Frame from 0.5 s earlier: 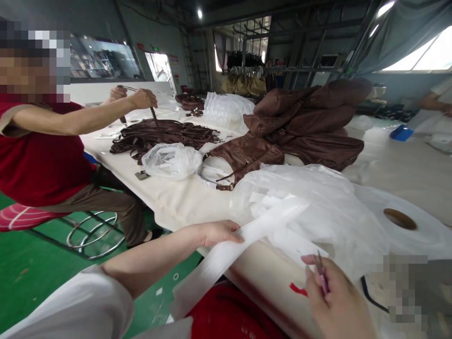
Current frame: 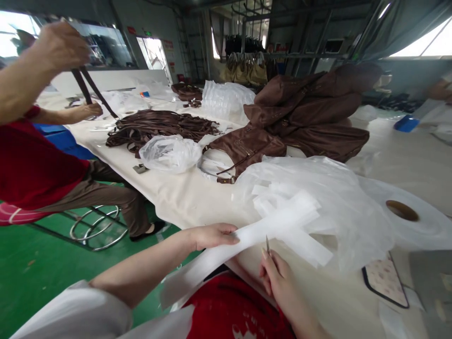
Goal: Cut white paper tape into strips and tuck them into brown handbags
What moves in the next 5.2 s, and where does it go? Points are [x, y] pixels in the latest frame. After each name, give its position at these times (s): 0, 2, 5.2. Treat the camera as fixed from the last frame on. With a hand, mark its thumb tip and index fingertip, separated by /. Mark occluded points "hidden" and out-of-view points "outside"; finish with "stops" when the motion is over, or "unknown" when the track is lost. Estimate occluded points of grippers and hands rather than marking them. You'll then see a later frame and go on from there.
left hand: [242, 243]/[240, 243] [248, 235]/[247, 240] unknown

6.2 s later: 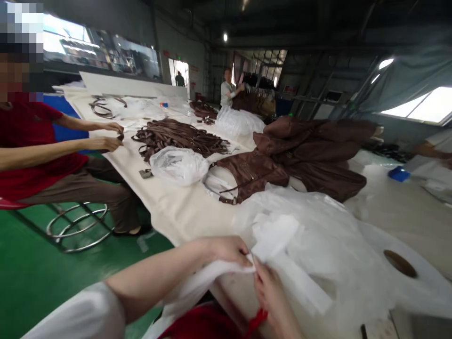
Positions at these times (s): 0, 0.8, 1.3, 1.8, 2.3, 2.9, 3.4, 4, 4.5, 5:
bundle of white paper tape strips: [230, 267] [219, 265] [217, 265] [216, 264] [215, 265] [214, 263] [206, 262] [196, 255] [185, 267] [183, 257]
pink thread snips with red ribbon: [256, 266] [284, 264] [260, 271] [258, 266] [255, 261] [286, 248] [263, 233] [292, 241] [269, 229] [300, 258]
left hand: [255, 270]/[249, 269] [251, 253]/[247, 257] [250, 254]/[246, 258] [249, 254]/[245, 260] [250, 257]/[248, 261] [252, 251]/[246, 257] [239, 256]/[230, 261] [233, 245]/[226, 250] [224, 258]/[216, 262] [212, 246]/[208, 254]
right hand: [253, 253]/[259, 276] [278, 255]/[272, 263] [262, 262]/[256, 280] [256, 257]/[256, 279] [254, 252]/[257, 276] [285, 237]/[280, 257] [267, 239]/[266, 237] [296, 246]/[294, 245] [276, 233]/[274, 234] [306, 265]/[303, 266]

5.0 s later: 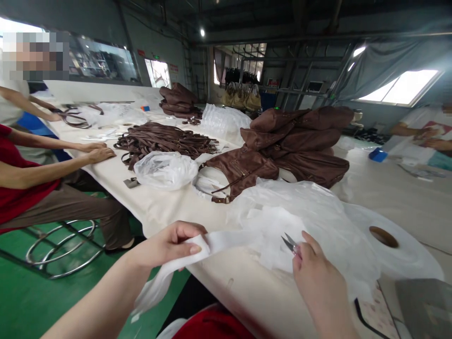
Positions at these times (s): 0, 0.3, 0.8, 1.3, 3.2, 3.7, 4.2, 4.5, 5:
bundle of white paper tape strips: [173, 266] [223, 261] [220, 281] [194, 304] [200, 301] [206, 301] [204, 303] [205, 302] [211, 301]
pink thread snips with red ribbon: [295, 249] [304, 272] [321, 322] [245, 308] [235, 298] [237, 295] [239, 293] stops
left hand: [202, 250]/[201, 259] [248, 248]/[252, 247] [252, 268]/[242, 275] [223, 284]/[221, 285] [224, 281]/[227, 273] [230, 287]/[230, 287] [232, 288]/[232, 291] [234, 288]/[232, 293] [237, 290]/[236, 297]
right hand: [301, 254]/[298, 256] [304, 274]/[304, 285] [305, 310]/[300, 307] [243, 317]/outside [238, 295]/[235, 328] unknown

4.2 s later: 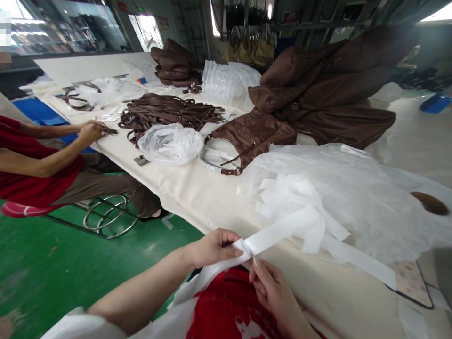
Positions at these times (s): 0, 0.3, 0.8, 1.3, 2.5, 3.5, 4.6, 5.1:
bundle of white paper tape strips: [219, 267] [219, 267] [226, 266] [225, 262] [208, 256] [213, 258] [213, 259] [210, 263]
pink thread snips with red ribbon: [253, 258] [253, 257] [254, 258] [253, 254] [290, 235] [244, 253] [242, 248] [262, 226]
left hand: [246, 256]/[246, 257] [248, 256]/[246, 259] [250, 258]/[250, 262] [250, 256]/[251, 260] [236, 239]/[237, 239] [233, 248]/[233, 241] [235, 250]/[237, 253] [235, 253]/[238, 257]
right hand: [255, 258]/[254, 283] [256, 257]/[255, 282] [256, 255]/[258, 278] [254, 250]/[258, 274] [288, 221]/[285, 240] [248, 254]/[251, 281] [244, 246]/[248, 272] unknown

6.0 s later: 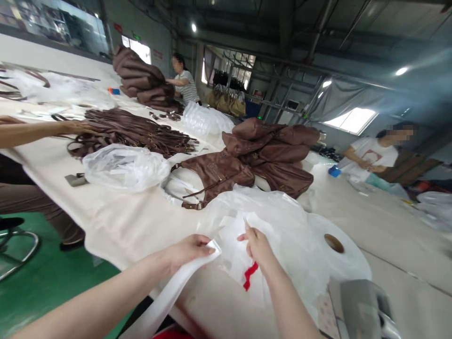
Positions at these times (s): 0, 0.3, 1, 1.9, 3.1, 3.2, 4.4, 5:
bundle of white paper tape strips: [180, 279] [181, 284] [148, 300] [192, 317] [215, 286] [215, 287] [226, 279] [231, 278]
pink thread snips with red ribbon: [249, 230] [276, 279] [263, 222] [262, 278] [235, 300] stops
left hand: [219, 251]/[217, 253] [221, 254]/[218, 259] [201, 268]/[201, 267] [215, 304]/[221, 308] [212, 288]/[212, 291] [209, 289]/[209, 290] [211, 301]/[213, 284] [215, 300]/[210, 303]
right hand: [246, 224]/[245, 240] [267, 287]/[273, 283] [256, 231]/[261, 229] [242, 272]/[254, 293] [223, 301]/[231, 320] [222, 300]/[233, 319] [219, 302]/[222, 314] [219, 299]/[227, 316]

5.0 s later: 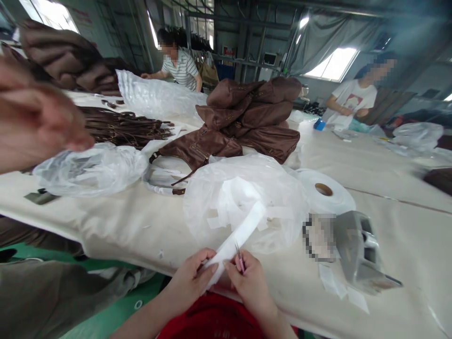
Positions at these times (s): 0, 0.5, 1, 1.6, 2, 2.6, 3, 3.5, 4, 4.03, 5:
bundle of white paper tape strips: [234, 243] [226, 243] [226, 238] [234, 234] [233, 234] [226, 239] [227, 240] [229, 240] stops
pink thread snips with red ribbon: [240, 260] [236, 263] [232, 267] [228, 263] [228, 262] [228, 269] [228, 268] [227, 269] [231, 266] [231, 266] [224, 257]
left hand: [222, 265]/[220, 267] [219, 256]/[214, 261] [217, 251]/[213, 257] [219, 249]/[216, 255] [217, 252]/[214, 259] [216, 252]/[214, 258] [217, 253]/[216, 261] [220, 255]/[217, 263] stops

